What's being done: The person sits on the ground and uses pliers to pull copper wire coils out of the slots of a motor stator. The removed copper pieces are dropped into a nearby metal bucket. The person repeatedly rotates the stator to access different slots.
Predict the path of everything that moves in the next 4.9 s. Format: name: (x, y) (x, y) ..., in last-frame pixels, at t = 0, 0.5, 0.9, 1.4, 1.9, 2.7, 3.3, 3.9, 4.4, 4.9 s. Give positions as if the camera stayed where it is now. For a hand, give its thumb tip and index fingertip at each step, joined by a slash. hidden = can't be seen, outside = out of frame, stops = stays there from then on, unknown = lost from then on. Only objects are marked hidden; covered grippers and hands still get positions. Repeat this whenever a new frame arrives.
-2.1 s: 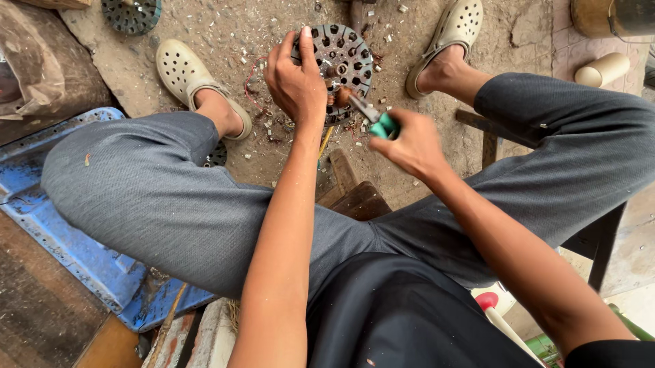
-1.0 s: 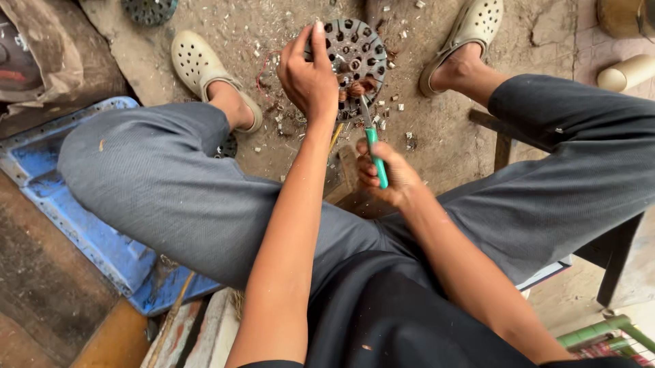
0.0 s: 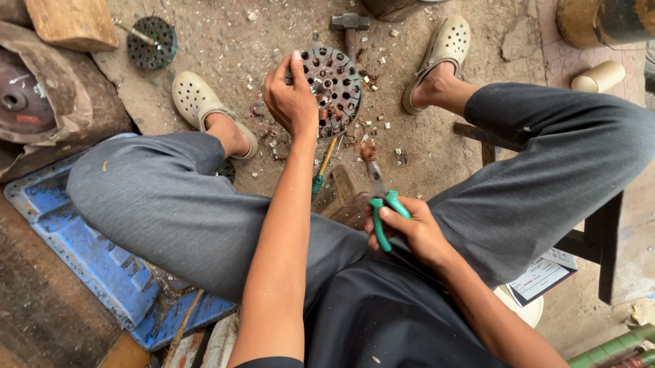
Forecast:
green-handled pliers: (383, 198) (407, 165) (415, 152) (398, 152) (389, 152) (372, 148) (350, 149) (353, 147) (357, 135) (357, 141)
round slotted motor stator with shaft: (321, 91) (330, 90) (330, 90) (330, 90) (330, 90) (336, 95) (331, 109) stops
copper wire coil: (367, 152) (407, 114) (426, 99) outside hidden hidden hidden hidden hidden hidden
left hand: (294, 57)/(290, 61) (356, 106)/(348, 87) (421, 108)/(418, 96) outside (341, 28)/(334, 15) (351, 126)/(350, 117) (338, 125)/(336, 122) (332, 125)/(334, 120) (336, 127)/(336, 121) (339, 130)/(341, 123)
right hand: (380, 208)/(368, 207) (402, 179)/(393, 170) (419, 179)/(426, 134) (408, 183)/(414, 138) (390, 181)/(396, 140) (375, 168)/(367, 155) (357, 163)/(350, 151) (361, 156)/(352, 148) (356, 144)/(351, 144) (355, 155)/(358, 149)

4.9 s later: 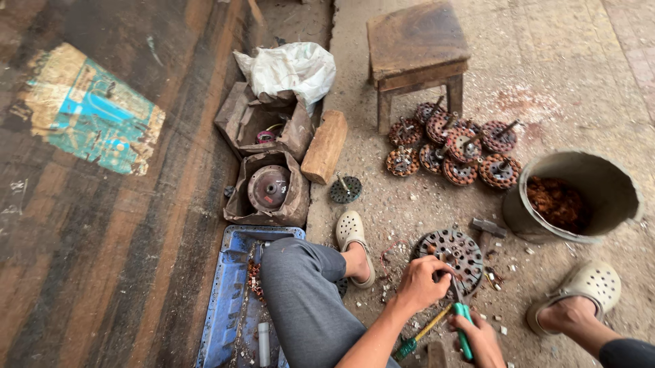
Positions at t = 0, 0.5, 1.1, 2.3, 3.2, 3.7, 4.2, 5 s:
green-handled pliers: (460, 307) (468, 297) (487, 300) (480, 292) (504, 294) (476, 298) (485, 280) (488, 259)
round slotted motor stator with shaft: (450, 261) (452, 258) (447, 252) (457, 245) (457, 245) (447, 244) stops
small copper wire piece: (454, 276) (452, 267) hidden (475, 250) hidden hidden hidden hidden
left hand: (447, 275)/(451, 272) (450, 274)/(452, 269) (451, 265)/(450, 263) (471, 255)/(471, 249) unknown
right hand: (453, 317)/(458, 317) (473, 294)/(451, 295) (469, 298)/(467, 299) (469, 305)/(464, 302) (496, 318)/(496, 297) (478, 325)/(488, 288) (506, 306)/(492, 263) (500, 269)/(479, 245)

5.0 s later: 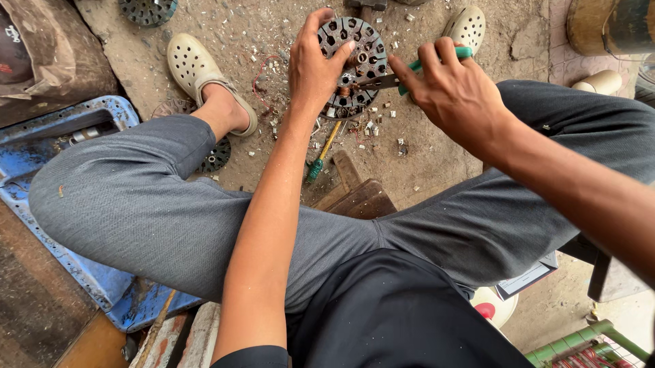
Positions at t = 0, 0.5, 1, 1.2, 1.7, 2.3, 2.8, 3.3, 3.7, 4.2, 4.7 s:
green-handled pliers: (409, 75) (409, 128) (484, 61) (506, 16) (428, 83) (381, 136) (391, 135) (406, 115) (405, 107) (405, 113) (433, 137)
left hand: (352, 46)/(332, 17) (357, 41)/(327, 19) (356, 37)/(326, 19) (343, 31)/(329, 19) (366, 64)/(357, 52) (373, 69)/(361, 51) stops
right hand: (425, 83)/(395, 57) (425, 133)/(400, 114) (479, 87)/(474, 84) (493, 31)/(499, 16) (419, 104)/(415, 87) (383, 154)/(387, 119) (389, 152)/(391, 122) (425, 134)/(394, 97) (421, 118)/(392, 91) (408, 120)/(400, 93) (443, 160)/(422, 118)

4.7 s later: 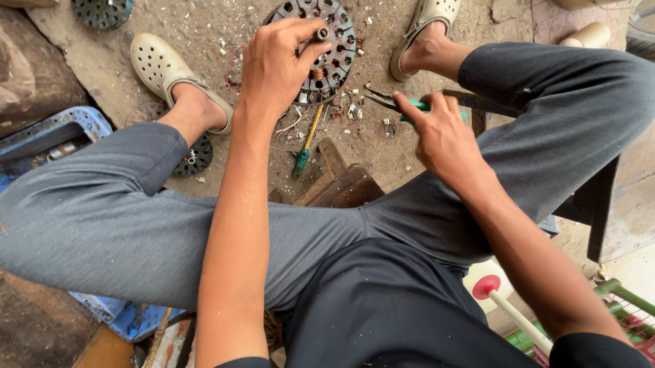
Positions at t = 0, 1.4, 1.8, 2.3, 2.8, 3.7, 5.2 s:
green-handled pliers: (407, 107) hidden (463, 36) (383, 96) (359, 137) (358, 133) (354, 101)
round slotted motor stator with shaft: (311, 48) (312, 41) (304, 53) (309, 53) (308, 53) (310, 56) (306, 62)
left hand: (327, 44)/(322, 22) (324, 49)/(320, 10) (320, 39)/(304, 4) (311, 31)/(305, 1) (321, 38)/(312, 9) (332, 59)/(324, 39) (291, 14)/(289, 20)
right hand: (421, 131)/(394, 88) (347, 84)/(355, 80) (434, 80)/(456, 18) (380, 127)/(378, 76) (364, 165)/(354, 120) (368, 161)/(350, 126) (353, 117)/(353, 85)

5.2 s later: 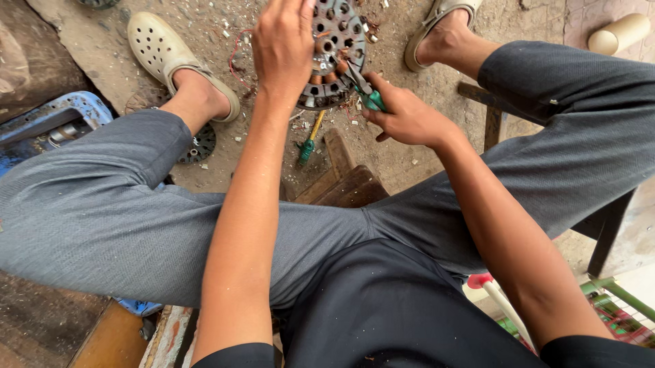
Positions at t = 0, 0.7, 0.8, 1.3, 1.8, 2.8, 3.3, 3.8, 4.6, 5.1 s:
green-handled pliers: (369, 95) (373, 93) (377, 92) (370, 100) (394, 76) (426, 131) (428, 128) (430, 118) (357, 120) (351, 112)
copper wire coil: (342, 67) (343, 66) (343, 66) (344, 72) (351, 64) (413, 82) outside hidden hidden hidden
left hand: outside/(306, 5) outside/(302, 6) outside/(302, 2) (308, 0)/(307, 2) (311, 0)/(306, 5) (335, 11)/outside (434, 15)/outside outside outside outside
right hand: (367, 113)/(370, 78) (380, 101)/(385, 89) (374, 105)/(379, 103) (364, 129)/(376, 116) (387, 88)/(400, 74) (423, 144)/(402, 149) (421, 151)/(409, 131) (421, 142)/(411, 125) (359, 143)/(367, 113) (347, 120)/(329, 134)

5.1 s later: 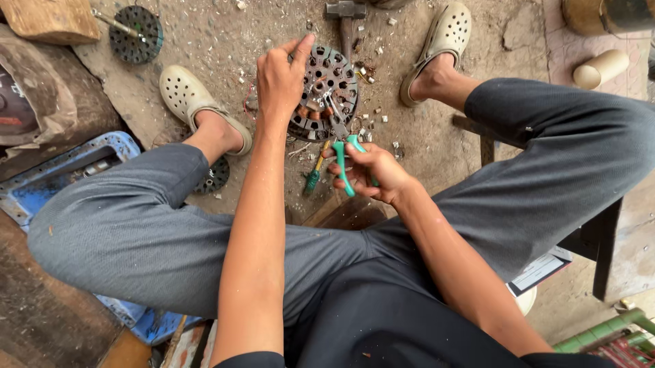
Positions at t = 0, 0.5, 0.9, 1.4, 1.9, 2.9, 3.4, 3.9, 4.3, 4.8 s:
green-handled pliers: (344, 141) (357, 140) (345, 149) (368, 121) (361, 143) (400, 153) (386, 146) (378, 140) (369, 142) (405, 159)
round slotted motor stator with shaft: (319, 90) (321, 98) (316, 102) (316, 100) (318, 103) (332, 106) (332, 106) (321, 103) (315, 100) (314, 101)
copper wire coil: (327, 113) (327, 113) (323, 125) (332, 121) (345, 109) hidden hidden hidden hidden hidden
left hand: (308, 42)/(297, 46) (305, 47)/(303, 60) (291, 54)/(290, 66) (290, 53)/(288, 69) (292, 57)/(289, 76) outside (302, 76)/(295, 63) (296, 106)/(294, 99) (322, 124)/(313, 115) (331, 125)/(322, 114)
right hand: (340, 147)/(326, 160) (346, 153)/(364, 146) (354, 143)/(342, 167) (371, 134)/(383, 103) (369, 145)/(353, 169) (405, 190)/(391, 158) (392, 171)/(391, 126) (400, 158)/(371, 122) (373, 157)/(370, 133) (416, 177)/(407, 141)

